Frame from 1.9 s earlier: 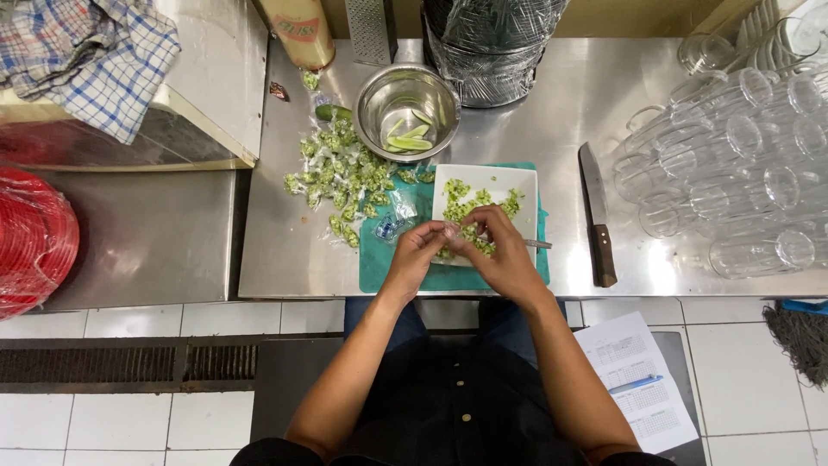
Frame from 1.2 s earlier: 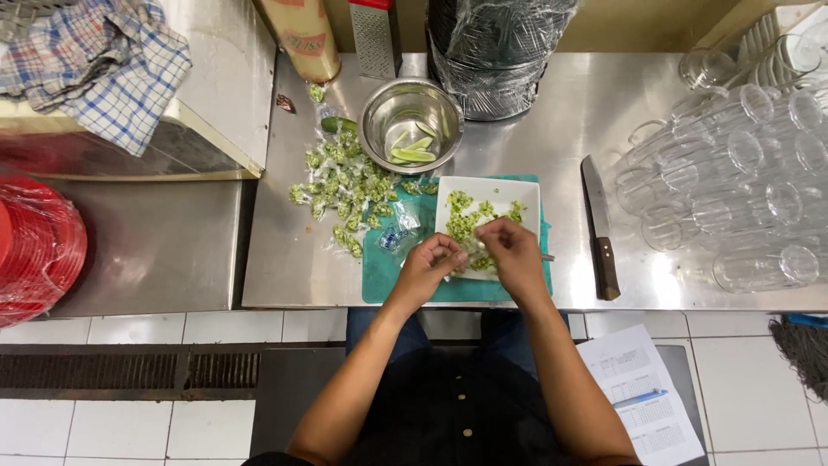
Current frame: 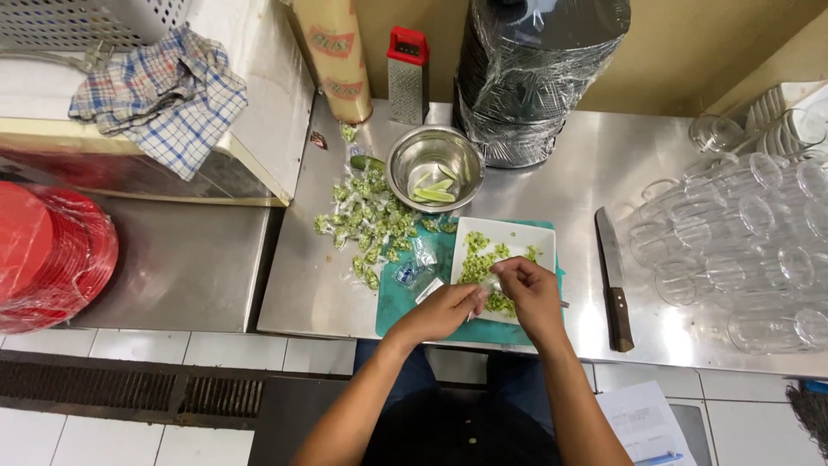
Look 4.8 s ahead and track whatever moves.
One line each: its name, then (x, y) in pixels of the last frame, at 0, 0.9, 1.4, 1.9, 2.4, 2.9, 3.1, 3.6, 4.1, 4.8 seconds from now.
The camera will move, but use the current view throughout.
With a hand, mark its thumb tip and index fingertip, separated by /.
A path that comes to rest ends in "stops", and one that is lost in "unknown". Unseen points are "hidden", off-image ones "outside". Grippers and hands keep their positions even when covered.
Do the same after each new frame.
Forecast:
small clear plastic bag of chopped greens: (484, 294) (479, 300) (490, 292) (517, 317) (499, 314) (486, 297) (486, 296) (487, 302) (485, 312) (486, 296)
left hand: (478, 291)/(480, 317) (476, 297)/(475, 299) (484, 278)/(495, 274) (518, 310)/(525, 306) (502, 317)/(507, 315) (486, 287)/(489, 285) (490, 289)/(493, 283) (488, 300)/(491, 291) (490, 308)/(493, 305) (484, 290)/(485, 286)
right hand: (499, 271)/(490, 268) (490, 288)/(481, 317) (494, 289)/(494, 310) (502, 311)/(490, 297) (492, 305)/(485, 307) (490, 288)/(485, 290) (496, 288)/(493, 292) (498, 297)/(497, 297) (495, 301)/(497, 300) (490, 298)/(492, 292)

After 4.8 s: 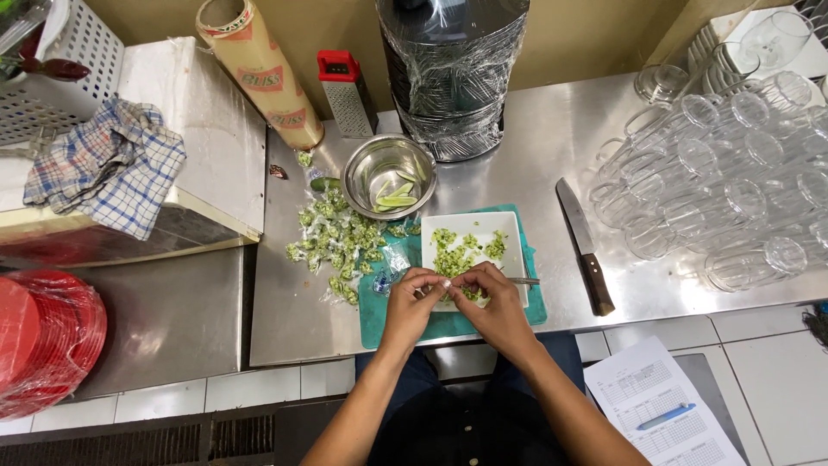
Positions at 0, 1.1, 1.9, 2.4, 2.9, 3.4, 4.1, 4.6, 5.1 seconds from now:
small clear plastic bag of chopped greens: (449, 290) (454, 300) (451, 293) (457, 301) (439, 299) (342, 281) hidden hidden hidden
small clear plastic bag: hidden hidden hidden hidden hidden hidden (403, 267) (432, 295) (446, 310)
left hand: (448, 284)/(449, 280) (455, 295)/(453, 294) (447, 287)/(453, 267) (456, 290)/(467, 288) (443, 292)/(449, 286) (355, 277)/(331, 257) (393, 257)/(395, 258) (426, 279)/(434, 277) (415, 283)/(422, 283)
right hand: (451, 291)/(452, 285) (454, 293)/(453, 295) (450, 294)/(450, 292) (460, 291)/(462, 292) (476, 286)/(476, 278) (490, 287)/(485, 280) (503, 295)/(495, 290) (447, 302)/(448, 262) (464, 307)/(460, 301)

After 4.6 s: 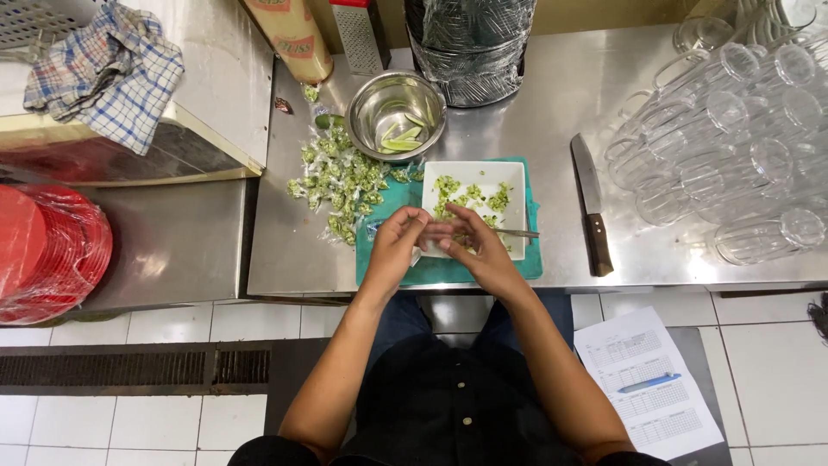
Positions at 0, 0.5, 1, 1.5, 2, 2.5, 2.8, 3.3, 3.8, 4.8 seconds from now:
small clear plastic bag: (428, 236) (440, 252) (459, 265) (462, 267) (470, 264) (463, 261) (460, 262) (464, 253) (467, 262) (462, 249)
left hand: (423, 218)/(431, 218) (412, 221)/(419, 222) (438, 251)/(433, 232) (433, 252)/(439, 246) (462, 271)/(457, 263) (466, 265)/(464, 251) (455, 257)/(463, 260) (450, 248)/(457, 255) (470, 271)/(460, 253) (453, 249)/(456, 240)
right hand: (443, 243)/(448, 204) (459, 250)/(456, 244) (476, 254)/(469, 257) (481, 263)/(480, 272) (479, 256)/(487, 258) (463, 267)/(460, 267) (464, 263)/(464, 268) (472, 259)/(475, 244) (484, 255)/(475, 234) (477, 245)/(481, 233)

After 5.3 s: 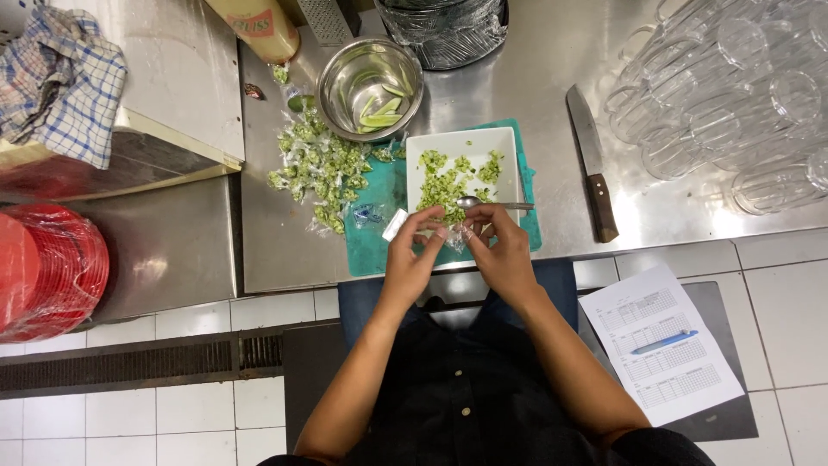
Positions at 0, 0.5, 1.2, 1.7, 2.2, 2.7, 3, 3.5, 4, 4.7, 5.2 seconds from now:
small metal spoon: (495, 205) (495, 205) (495, 205) (495, 205) (495, 205) (490, 202) (500, 206) (495, 200) (492, 202) (451, 224) (468, 205)
small clear plastic bag: (454, 237) (451, 238) (449, 237) (448, 247) (436, 239) (427, 237) (424, 237) (424, 235) (428, 234) (434, 240) (435, 235)
left hand: (443, 232)/(441, 208) (440, 236)/(439, 230) (448, 239)/(448, 229) (455, 246)/(454, 236) (437, 240)/(438, 233) (427, 235)/(431, 228) (424, 234)/(430, 228) (421, 231)/(427, 227) (428, 233)/(433, 226) (447, 236)/(447, 226) (437, 231)/(444, 225)
right hand: (467, 230)/(466, 215) (466, 232)/(467, 214) (459, 236)/(460, 230) (451, 249)/(443, 242) (520, 199)/(531, 184) (500, 202)/(491, 197) (519, 196)/(505, 199) (518, 193)/(500, 197) (528, 182)/(506, 191) (468, 198)/(457, 209) (483, 193)/(465, 198)

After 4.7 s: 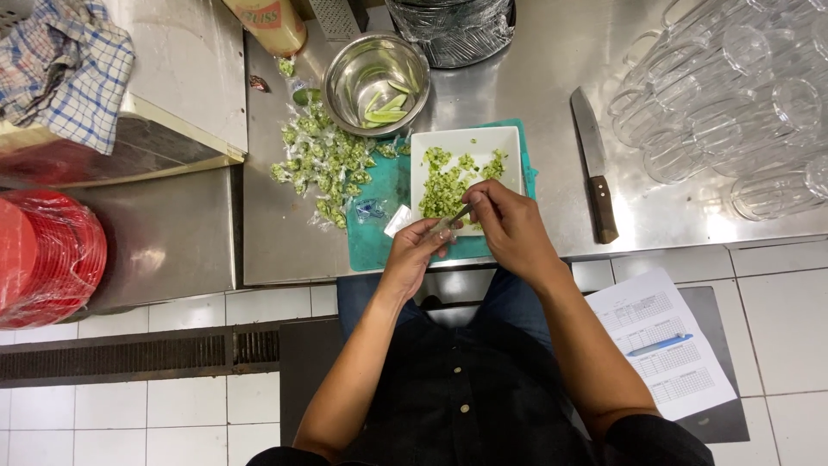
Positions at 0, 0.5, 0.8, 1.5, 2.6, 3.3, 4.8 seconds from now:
small metal spoon: (455, 217) (473, 199) (512, 190) (497, 194) (459, 211) (481, 192) (507, 200)
left hand: (451, 231)/(451, 221) (440, 226)/(448, 220) (426, 223)/(435, 215) (425, 221)/(435, 213) (451, 224)/(454, 218) (434, 213)/(451, 213) (436, 221)/(445, 209)
right hand: (475, 191)/(463, 202) (489, 187)/(471, 192) (525, 176)/(513, 182) (524, 180)/(503, 189) (469, 179)/(460, 195) (508, 167)/(490, 183) (546, 182)/(545, 176)

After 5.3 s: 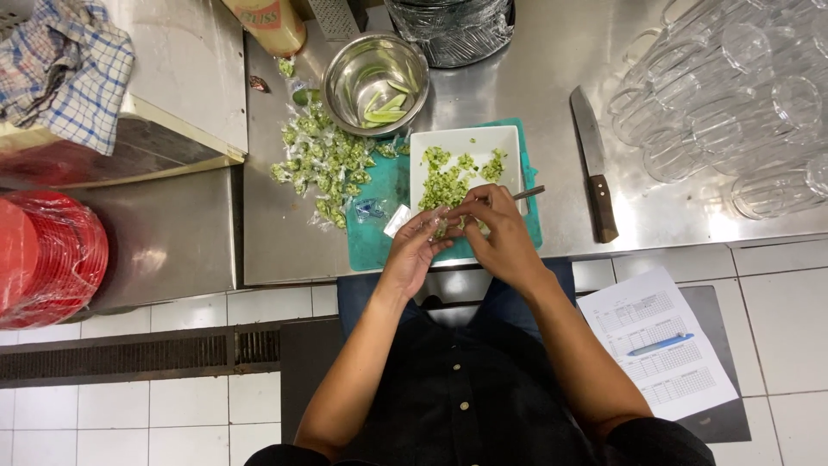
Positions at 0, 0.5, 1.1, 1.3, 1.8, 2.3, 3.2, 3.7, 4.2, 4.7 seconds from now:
small clear plastic bag: (445, 227) (442, 232) (444, 236) (445, 237) (446, 235) (453, 237) (454, 242) (445, 237) (449, 232) (445, 224)
left hand: (435, 221)/(443, 210) (442, 220)/(446, 215) (448, 221)/(451, 223) (445, 222)/(450, 222) (443, 225)/(448, 226) (447, 237)/(456, 230) (459, 235)/(469, 250) (442, 230)/(448, 250) (447, 238)/(445, 247) (441, 222)/(442, 215)
right hand: (470, 218)/(451, 216) (454, 233)/(450, 228) (465, 213)/(461, 203) (454, 227)/(454, 196) (452, 233)/(454, 211) (458, 213)/(451, 221) (461, 212)/(457, 217) (460, 234)/(440, 222) (456, 223)/(447, 240) (457, 216)/(459, 238)

